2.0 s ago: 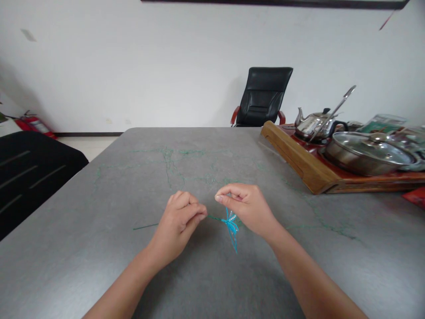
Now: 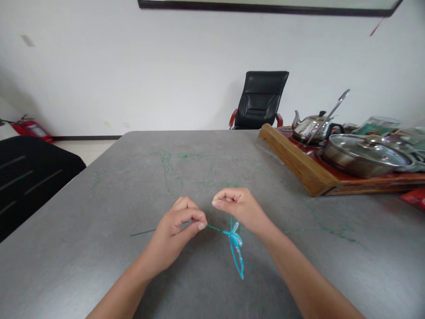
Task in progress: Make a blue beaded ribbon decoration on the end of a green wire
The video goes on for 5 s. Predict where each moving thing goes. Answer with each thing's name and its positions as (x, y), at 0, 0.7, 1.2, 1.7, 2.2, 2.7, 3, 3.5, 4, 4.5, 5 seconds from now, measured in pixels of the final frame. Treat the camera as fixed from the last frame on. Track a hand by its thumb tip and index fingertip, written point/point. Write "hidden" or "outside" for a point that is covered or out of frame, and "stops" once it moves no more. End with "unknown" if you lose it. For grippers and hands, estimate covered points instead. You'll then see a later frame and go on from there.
green wire with blue beaded ribbon decoration: (234, 237) (215, 201) (213, 199) (230, 228) (231, 226) (211, 195) (215, 200) (227, 226) (230, 227) (212, 195) (212, 200)
left hand: (204, 221)/(205, 230) (190, 203)/(189, 209) (188, 206)/(191, 208) (202, 217)/(206, 224) (201, 216)/(202, 222) (186, 203)/(188, 206) (188, 205)/(192, 207) (199, 214)/(205, 218) (201, 215)/(202, 222) (188, 203)/(189, 205) (190, 207)/(194, 208)
right hand: (213, 203)/(216, 209) (196, 225)/(202, 230) (197, 226)/(198, 237) (215, 202)/(214, 211) (208, 208)/(213, 214) (192, 228)/(196, 236) (198, 225)/(198, 237) (215, 202)/(213, 210) (210, 204)/(213, 210) (196, 223)/(198, 232) (207, 213)/(204, 221)

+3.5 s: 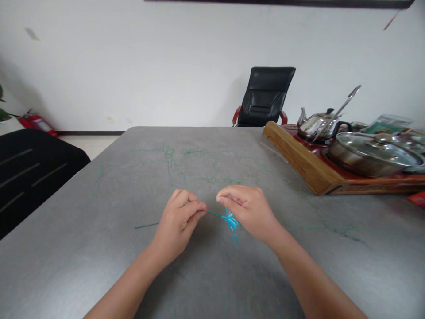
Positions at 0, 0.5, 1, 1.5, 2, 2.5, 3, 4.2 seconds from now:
green wire with blue beaded ribbon decoration: (230, 221) (234, 222) (216, 190) (216, 195) (236, 229) (225, 204) (216, 191) (233, 223)
left hand: (202, 209)/(208, 213) (204, 210)/(205, 216) (191, 197)/(193, 200) (193, 202)/(197, 203) (208, 213)/(209, 221) (198, 203)/(199, 207) (190, 197)/(191, 200) (208, 212)/(208, 219)
right hand: (219, 197)/(216, 205) (213, 199)/(216, 205) (199, 218)/(202, 227) (211, 208)/(208, 216) (218, 197)/(219, 203) (206, 207)/(213, 214) (193, 223)/(200, 228) (217, 195)/(219, 199)

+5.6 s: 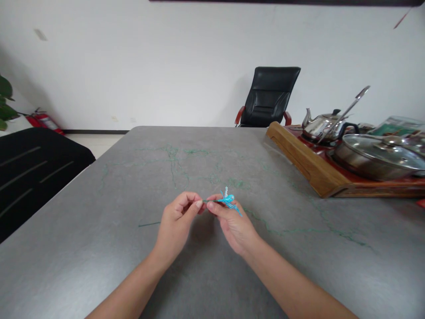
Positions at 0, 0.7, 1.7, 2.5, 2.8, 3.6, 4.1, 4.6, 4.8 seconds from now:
green wire with blue beaded ribbon decoration: (227, 200) (227, 195) (219, 196) (239, 230) (240, 229) (221, 191) (221, 199) (240, 230) (241, 233)
left hand: (201, 201)/(202, 207) (209, 205)/(206, 212) (198, 202)/(200, 204) (213, 214)/(213, 223) (213, 216)/(212, 223) (195, 199)/(196, 201) (199, 202)/(202, 204) (211, 213)/(213, 220) (212, 214)/(212, 220)
right hand: (208, 205)/(210, 201) (209, 203)/(212, 201) (208, 210)/(203, 219) (218, 203)/(219, 208) (217, 200)/(218, 204) (198, 214)/(202, 221) (210, 211)/(209, 221) (219, 201)/(219, 206) (216, 203)/(218, 206)

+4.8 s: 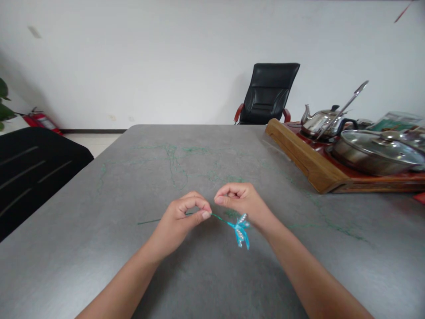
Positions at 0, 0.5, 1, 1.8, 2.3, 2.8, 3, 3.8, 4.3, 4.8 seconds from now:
green wire with blue beaded ribbon decoration: (239, 229) (222, 193) (219, 192) (239, 230) (224, 194) (218, 189) (217, 194) (237, 227) (224, 196) (218, 184)
left hand: (210, 211)/(210, 217) (196, 196)/(196, 198) (193, 197)/(195, 201) (211, 210)/(212, 217) (197, 197)/(197, 199) (190, 194)/(192, 198) (194, 198)/(198, 201) (208, 207)/(209, 213) (197, 196)/(197, 200) (192, 194)/(193, 196)
right hand: (214, 200)/(216, 203) (196, 211)/(205, 214) (199, 214)/(200, 223) (219, 195)/(221, 197) (202, 208)/(207, 211) (199, 215)/(202, 223) (209, 208)/(203, 215) (218, 194)/(219, 198) (198, 213)/(204, 216) (195, 216)/(197, 223)

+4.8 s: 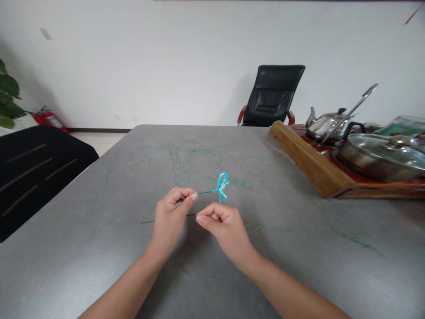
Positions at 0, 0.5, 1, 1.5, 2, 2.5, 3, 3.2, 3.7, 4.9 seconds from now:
green wire with blue beaded ribbon decoration: (221, 186) (223, 194) (230, 216) (241, 234) (224, 189) (221, 191) (230, 220) (235, 222) (233, 211) (222, 210)
left hand: (195, 195)/(196, 197) (195, 196)/(197, 199) (207, 206)/(212, 210) (212, 212)/(214, 218) (200, 196)/(198, 198) (194, 196)/(196, 200) (205, 205)/(210, 209) (209, 207)/(212, 213) (205, 202)/(204, 206) (199, 199)/(206, 201)
right hand: (198, 217)/(200, 224) (203, 219)/(198, 229) (226, 194)/(220, 200) (223, 198)/(226, 202) (203, 213)/(208, 216) (201, 218)/(198, 227) (225, 195)/(221, 201) (227, 194)/(227, 199) (215, 201)/(219, 205) (222, 196)/(218, 202)

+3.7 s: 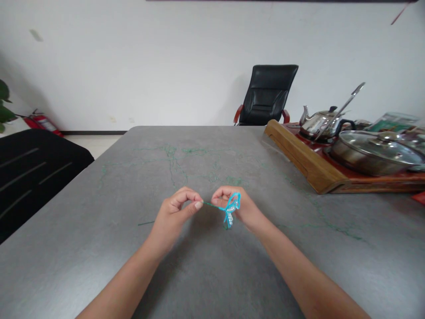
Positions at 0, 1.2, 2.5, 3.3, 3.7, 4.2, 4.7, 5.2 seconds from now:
green wire with blue beaded ribbon decoration: (229, 209) (218, 208) (218, 191) (231, 227) (225, 197) (217, 188) (216, 192) (229, 224)
left hand: (201, 202)/(200, 205) (196, 199)/(202, 200) (190, 196)/(192, 197) (203, 205)/(208, 210) (198, 197)/(198, 201) (191, 195)/(192, 195) (187, 195)/(192, 195) (200, 202)/(206, 206)
right hand: (211, 200)/(216, 204) (218, 195)/(214, 201) (196, 220)/(197, 229) (220, 192)/(220, 197) (207, 205)/(212, 207) (195, 217)/(200, 223) (203, 211)/(201, 220) (220, 192)/(219, 197)

